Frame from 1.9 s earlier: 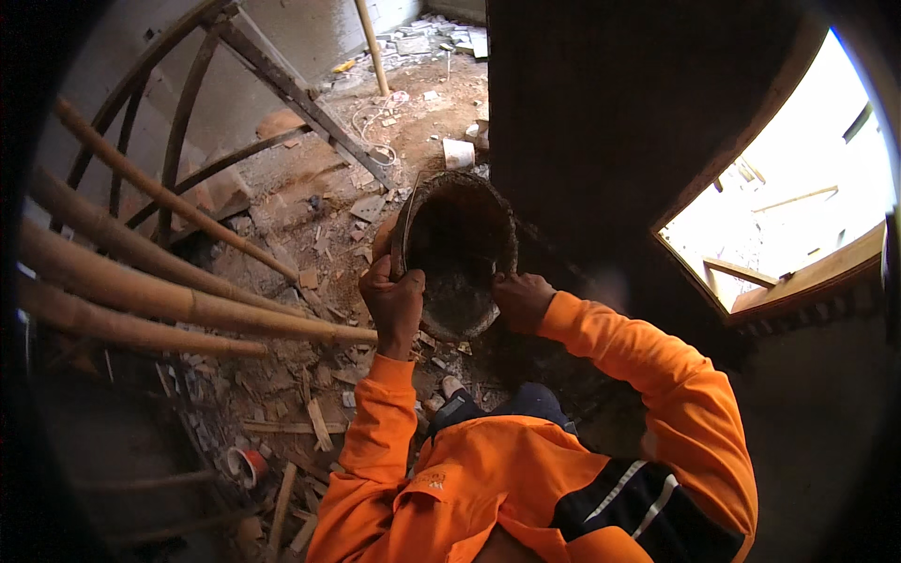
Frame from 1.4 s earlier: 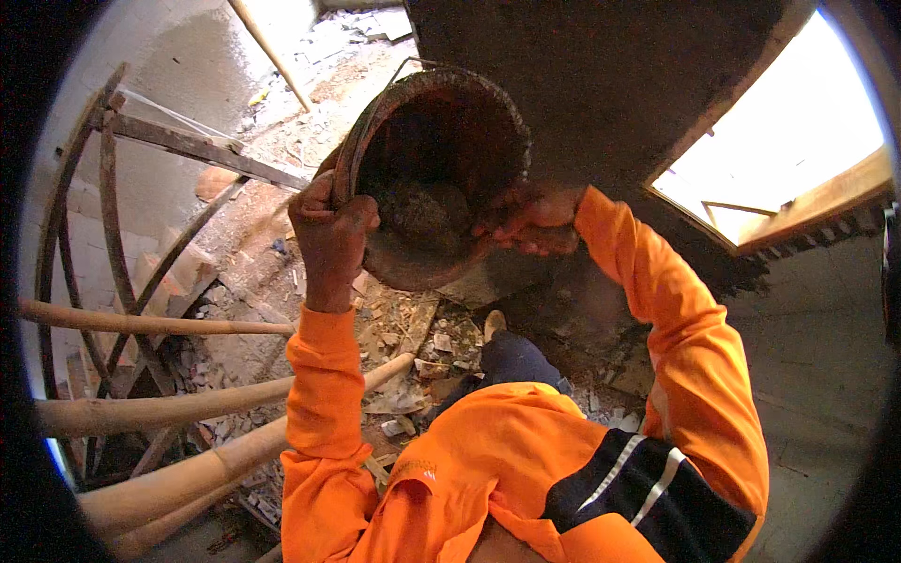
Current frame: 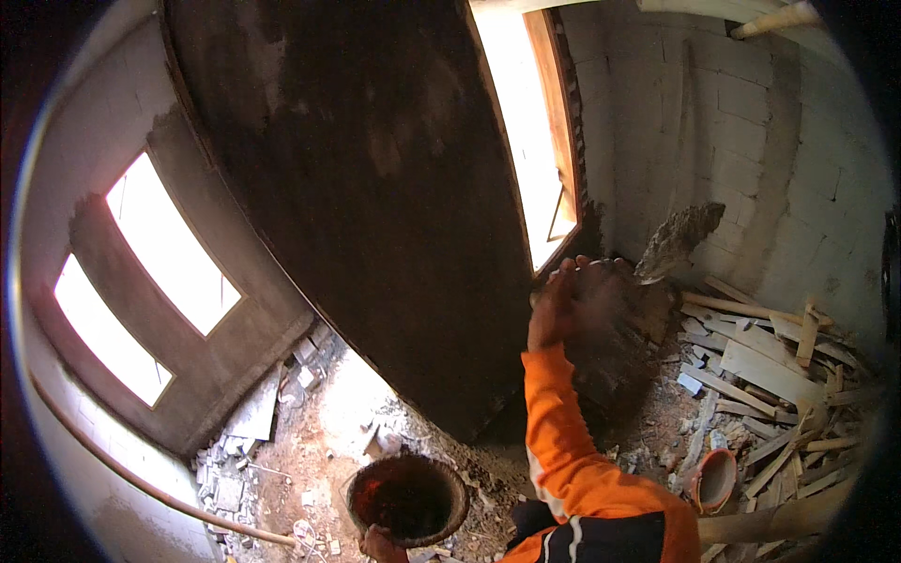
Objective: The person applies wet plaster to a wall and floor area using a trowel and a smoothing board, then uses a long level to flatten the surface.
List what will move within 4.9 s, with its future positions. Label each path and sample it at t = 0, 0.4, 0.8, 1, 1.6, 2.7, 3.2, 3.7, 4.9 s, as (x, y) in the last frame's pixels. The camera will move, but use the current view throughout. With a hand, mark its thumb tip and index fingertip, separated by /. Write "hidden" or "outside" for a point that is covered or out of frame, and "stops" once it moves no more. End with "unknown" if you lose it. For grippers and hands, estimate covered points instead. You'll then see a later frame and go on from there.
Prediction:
mortar-caked orange bucket: (407, 501) (386, 512) (400, 453) (390, 443) (347, 464) (344, 521) (341, 494) (311, 485) (299, 492)
wooden-handled trowel: (650, 265) hidden hidden hidden hidden (444, 279) hidden hidden (350, 530)
left hand: (381, 530)/(376, 526) (364, 545)/(366, 540) (375, 471)/(370, 457) (370, 462)/(370, 473) (328, 498)/(323, 506) (303, 531)/(311, 524) (305, 502)/(311, 497) (272, 497)/(283, 503) (260, 518)/(260, 504)
right hand: (577, 267)/(586, 259) (450, 452)/(436, 436) (472, 480)/(463, 478) (461, 476)/(451, 468) (411, 473)/(404, 477) (430, 282)/(437, 271) (391, 529)/(370, 517) (392, 516)/(382, 496) (364, 522)/(335, 529)

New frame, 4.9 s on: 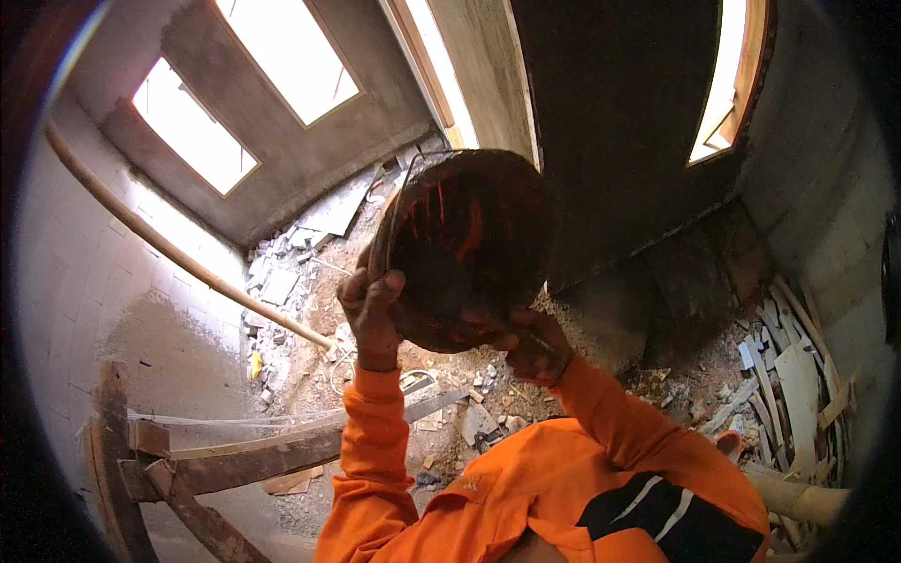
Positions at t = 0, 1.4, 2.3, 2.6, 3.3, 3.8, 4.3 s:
mortar-caked orange bucket: (462, 248) (479, 285) (433, 356) (432, 358) (522, 315) (616, 259) (674, 242)
wooden-handled trowel: (493, 318) (566, 317) (755, 211) (657, 118) hidden hidden hidden
left hand: (386, 277)/(391, 258) (459, 283)/(463, 267) (388, 349)/(396, 344) (388, 355)/(395, 356) (476, 302)/(483, 290) (572, 249)/(577, 245) (656, 241)/(643, 247)
right hand: (517, 311)/(471, 313) (584, 333)/(574, 325) (697, 280)/(709, 217) (640, 171)/(654, 142) (532, 377)/(520, 359) (619, 333)/(617, 298) (652, 326)/(651, 291)

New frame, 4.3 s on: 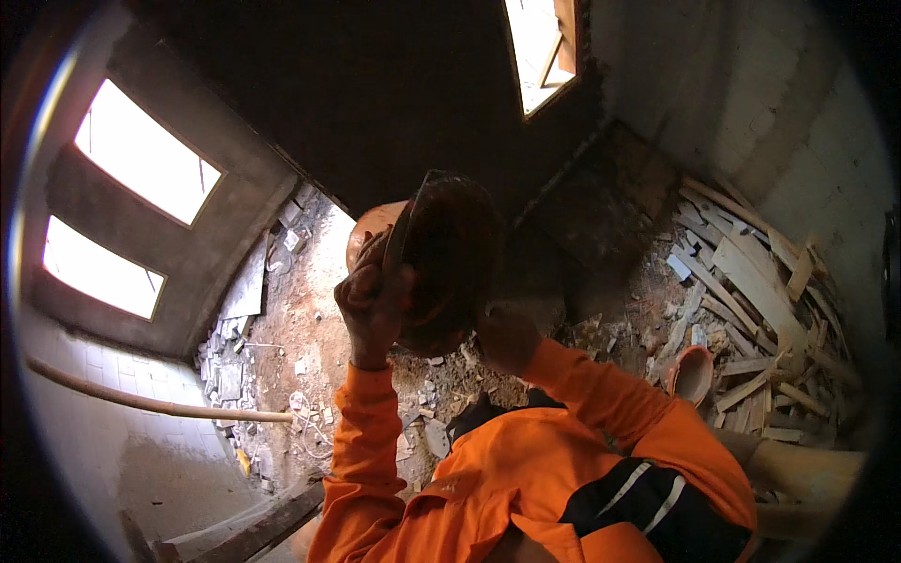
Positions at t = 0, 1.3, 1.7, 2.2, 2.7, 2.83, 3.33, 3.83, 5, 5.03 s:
mortar-caked orange bucket: (434, 260) (328, 299) (327, 390) (345, 383) (402, 358) (411, 341) (425, 373) (450, 409) stops
wooden-handled trowel: hidden (348, 291) (575, 159) (530, 307) (584, 458) (579, 447) (562, 327) hidden (461, 343) (463, 336)
left hand: (405, 274)/(397, 285) (304, 300)/(307, 288) (297, 383)/(301, 380) (326, 391)/(327, 398) (379, 352)/(383, 355) (384, 345)/(384, 345) (405, 384)/(402, 391) (438, 421)/(431, 427) (435, 429)/(436, 438) (435, 428)/(436, 437)
right hand: (483, 333)/(462, 302) (413, 323)/(370, 321) (521, 187)/(587, 158) (524, 343)/(539, 327) (568, 477)/(571, 482) (571, 455)/(571, 461) (562, 344)/(572, 342) (530, 276)/(533, 266) (479, 352)/(475, 341) (479, 348)/(477, 337)

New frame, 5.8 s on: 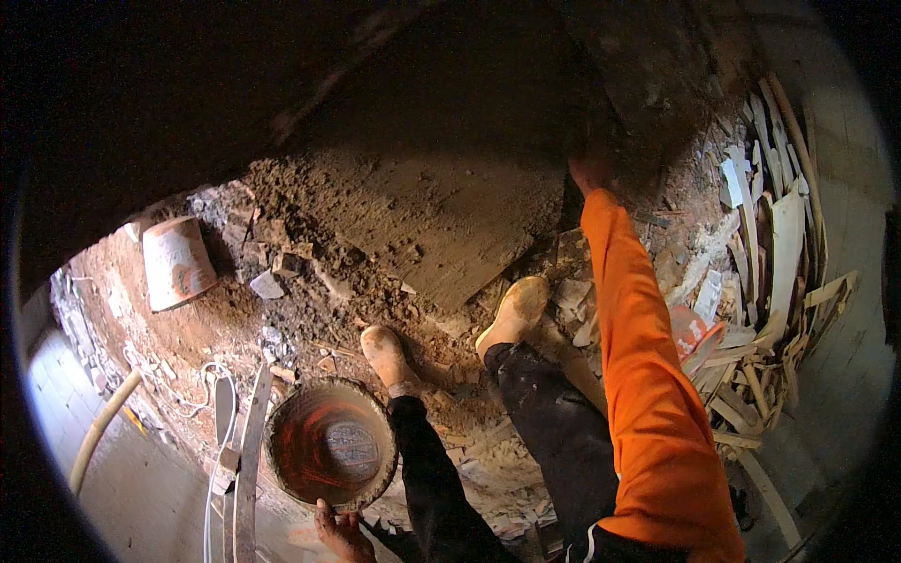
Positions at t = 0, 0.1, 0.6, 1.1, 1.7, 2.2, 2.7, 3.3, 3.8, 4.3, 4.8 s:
mortar-caked orange bucket: (331, 445) (335, 444) (339, 439) (357, 428) (354, 442) (341, 470) (338, 467) (381, 441) (621, 333) (761, 276) (735, 226)
wooden-handled trowel: hidden hidden hidden hidden (394, 298) (439, 325) (397, 185) (618, 314) (697, 325) (713, 306) (734, 243)
left hand: (319, 504)/(323, 495) (319, 506)/(323, 497) (328, 518)/(325, 504) (350, 506)/(350, 493) (345, 511)/(347, 508) (339, 524)/(342, 520) (336, 521)/(341, 520) (358, 506)/(352, 494) (474, 441)/(450, 420) (711, 279)/(702, 249) (706, 211)/(706, 206)
right hand: (561, 146)/(581, 137) (559, 139)/(579, 127) (491, 174)/(495, 163) (552, 136)/(552, 112) (440, 298)/(429, 277) (459, 354)/(463, 324) (390, 253)/(405, 227) (599, 358)/(593, 350) (679, 383)/(663, 371) (704, 342)/(702, 329) (712, 308)/(705, 309)

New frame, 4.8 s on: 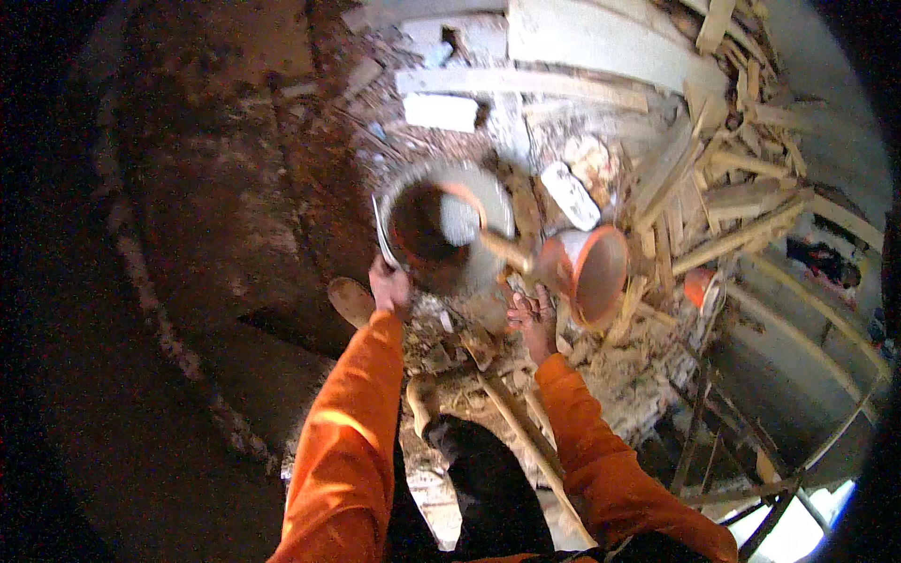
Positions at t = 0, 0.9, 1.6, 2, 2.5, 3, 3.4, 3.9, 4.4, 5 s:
mortar-caked orange bucket: (443, 228) (446, 203) (446, 203) (446, 203) hidden hidden hidden hidden hidden hidden
left hand: (406, 262)/(403, 253) (592, 267)/(586, 265) (775, 325)/(793, 252) (177, 541)/(153, 493) (249, 550)/(247, 538) outside unknown
right hand: (519, 302)/(527, 288) (606, 268)/(594, 271) (691, 174)/(654, 180) outside unknown

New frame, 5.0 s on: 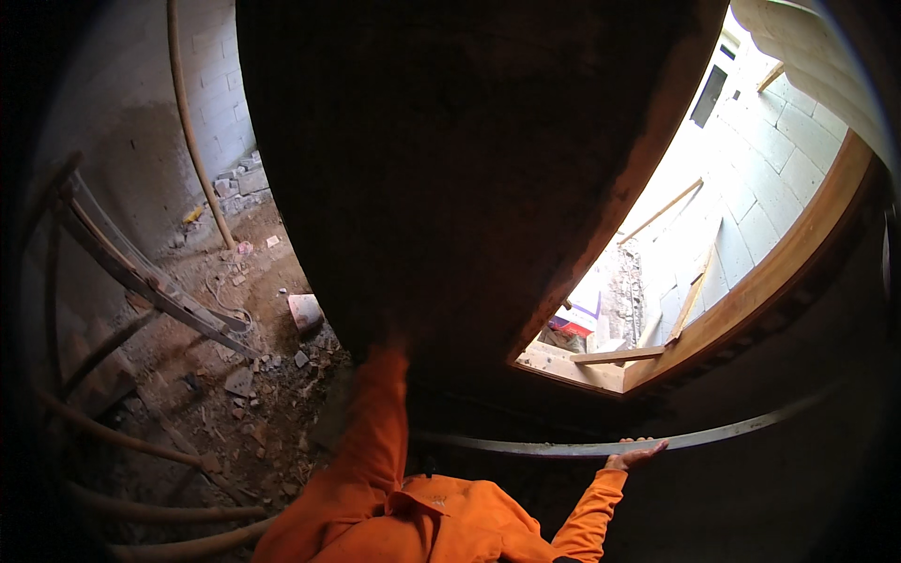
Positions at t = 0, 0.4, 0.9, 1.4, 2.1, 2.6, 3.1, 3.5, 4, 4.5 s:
long aluminium straightedge: (598, 449) (596, 447) (591, 452) (593, 455) (593, 452) (598, 447) (541, 439) (534, 410) (515, 377) (514, 351)
left hand: (417, 289)/(412, 276) (448, 171)/(433, 150) (459, 127)/(440, 108) (458, 139)/(443, 115) (489, 147)/(473, 114) (434, 162)/(420, 145) (362, 423)/(377, 434) (432, 403)/(436, 403) (437, 374)/(427, 362) (437, 364)/(443, 348)
right hand: (666, 444)/(666, 437) (658, 440)/(653, 432) (653, 447)/(653, 439) (648, 448)/(650, 440) (644, 441)/(630, 436) (646, 438)/(637, 433) (653, 423)/(636, 419) (657, 407)/(644, 406) (610, 388)/(605, 390) (645, 376)/(641, 379)

